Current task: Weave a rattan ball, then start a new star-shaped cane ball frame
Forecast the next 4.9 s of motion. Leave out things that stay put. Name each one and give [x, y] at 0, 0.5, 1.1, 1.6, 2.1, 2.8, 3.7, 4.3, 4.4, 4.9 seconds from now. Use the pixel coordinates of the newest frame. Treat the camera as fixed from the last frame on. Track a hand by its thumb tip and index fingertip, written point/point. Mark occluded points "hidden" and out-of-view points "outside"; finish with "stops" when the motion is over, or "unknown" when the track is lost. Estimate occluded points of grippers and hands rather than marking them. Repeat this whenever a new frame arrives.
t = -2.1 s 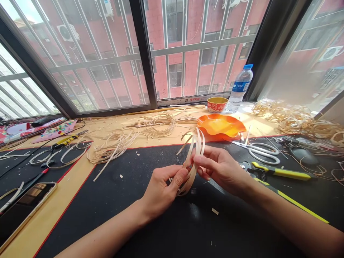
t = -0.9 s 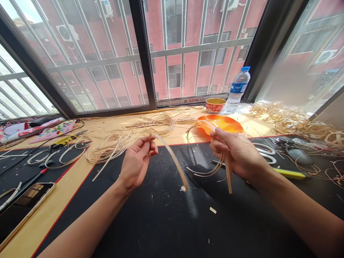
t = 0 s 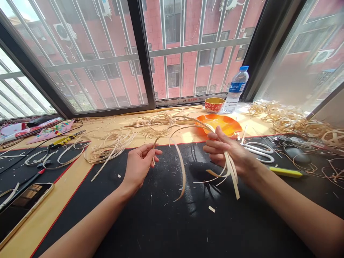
single flat cane strip: [156, 141] [154, 144] [152, 157] [145, 164] [145, 162] [154, 165] [166, 164] [176, 169] [177, 171] [178, 179]
bunch of flat cane strips: [221, 145] [200, 153] stops
left hand: [160, 149]/[160, 146] [159, 148]/[158, 142] [155, 140]/[159, 142] [152, 140]/[152, 133] [146, 144]/[148, 135] [155, 149]/[158, 143] [167, 155]/[155, 144] [169, 157]/[173, 148] [170, 160]/[177, 151] [175, 166]/[186, 163]
right hand: [212, 125]/[214, 141] [205, 136]/[199, 143] [182, 182]/[171, 170] [180, 192]/[169, 187] [180, 190]/[174, 180] [184, 183]/[183, 189] [197, 147]/[196, 147] [196, 146]/[192, 143] [193, 148]/[190, 146] [184, 169]/[179, 167]

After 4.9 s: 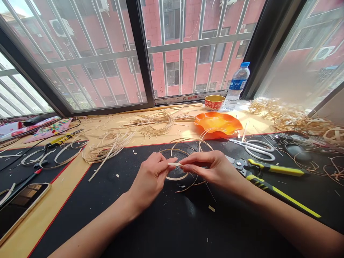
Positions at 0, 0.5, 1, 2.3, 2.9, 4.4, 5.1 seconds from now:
single flat cane strip: [176, 179] [178, 183] [180, 183] [181, 189] [184, 189] [189, 203] [190, 200]
left hand: [174, 166]/[185, 162] [178, 166]/[183, 163] [178, 165]/[179, 166] [182, 179]/[178, 181] [180, 173]/[178, 175] [184, 175]/[181, 178] [181, 170]/[178, 183]
right hand: [183, 168]/[178, 167] [184, 168]/[178, 169] [190, 165]/[177, 164] [191, 170]/[175, 169] [190, 165]/[184, 160] [186, 174]/[188, 178] [185, 172]/[196, 176]

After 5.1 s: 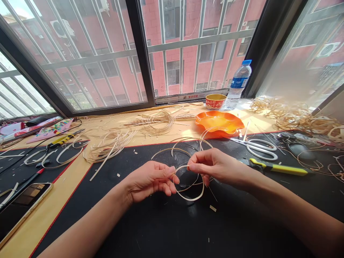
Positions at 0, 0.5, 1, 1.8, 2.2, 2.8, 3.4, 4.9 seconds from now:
single flat cane strip: [190, 200] [191, 197] [190, 194] [186, 187] [186, 188] [186, 187] [185, 186] hidden
left hand: [181, 170]/[178, 183] [177, 169]/[179, 182] [180, 168]/[179, 178] [176, 163]/[177, 166] [178, 163]/[177, 167] [176, 166]/[176, 168] [171, 158]/[180, 165] [178, 187]/[194, 184]
right hand: [185, 172]/[197, 175] [187, 171]/[195, 174] [187, 170]/[195, 171] [188, 160]/[193, 167] [189, 162]/[187, 165] [187, 163]/[187, 165] [187, 161]/[195, 168] [206, 135]/[204, 132]

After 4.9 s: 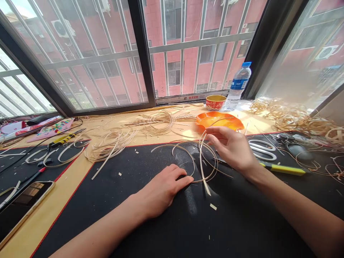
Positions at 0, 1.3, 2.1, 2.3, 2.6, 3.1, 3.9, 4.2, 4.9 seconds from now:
bunch of flat cane strips: [200, 161] [186, 169] [166, 169] [161, 168] [161, 168] [165, 170] [174, 176] [173, 178] [182, 178]
left hand: [179, 185]/[195, 183] [189, 177]/[181, 162] [176, 165]/[174, 154] [173, 157]/[172, 150] [174, 152]/[177, 153] [177, 157]/[177, 151] [189, 166]/[185, 175] [186, 162]/[180, 174] [192, 169]/[187, 181]
right hand: [207, 135]/[205, 132] [186, 172]/[186, 170] [199, 162]/[204, 161] [202, 155]/[201, 156] [207, 134]/[208, 129] [194, 153]/[195, 154] [187, 163]/[181, 158] [186, 162]/[185, 161] [187, 172]/[186, 170]

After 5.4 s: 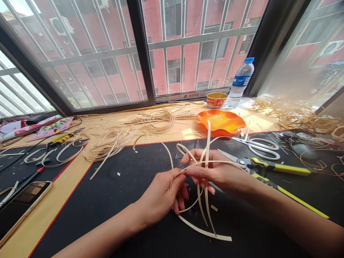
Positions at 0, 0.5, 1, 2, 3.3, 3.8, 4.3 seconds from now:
bunch of flat cane strips: [196, 169] [208, 155] [201, 161] [206, 158] [202, 166] [201, 165] [195, 164]
left hand: [193, 172]/[193, 185] [187, 165]/[190, 180] [199, 176]/[199, 186] [198, 179]/[215, 196] [197, 182]/[210, 197] [204, 189]/[207, 206] [199, 186]/[203, 192]
right hand: [184, 172]/[185, 168] [198, 140]/[199, 148] [189, 156]/[188, 164] [200, 143]/[187, 147] [196, 160]/[199, 166] [193, 164]/[190, 159] [189, 170]/[192, 164]

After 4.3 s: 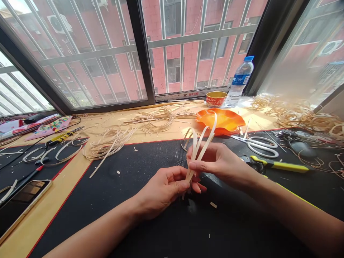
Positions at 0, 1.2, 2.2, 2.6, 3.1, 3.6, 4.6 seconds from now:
bunch of flat cane strips: [194, 161] [191, 161] [191, 159] [189, 159] [188, 159] [189, 158] [198, 148]
left hand: [199, 183]/[202, 189] [190, 183]/[193, 191] [190, 186]/[189, 189] [187, 190]/[189, 187] [184, 186]/[190, 193] [189, 184]/[194, 192] [169, 173]/[182, 170]
right hand: [189, 167]/[191, 161] [187, 182]/[188, 174] [188, 181]/[187, 176] [186, 177]/[182, 170] [183, 177]/[178, 168] [183, 172]/[187, 172] [185, 159]/[194, 160]

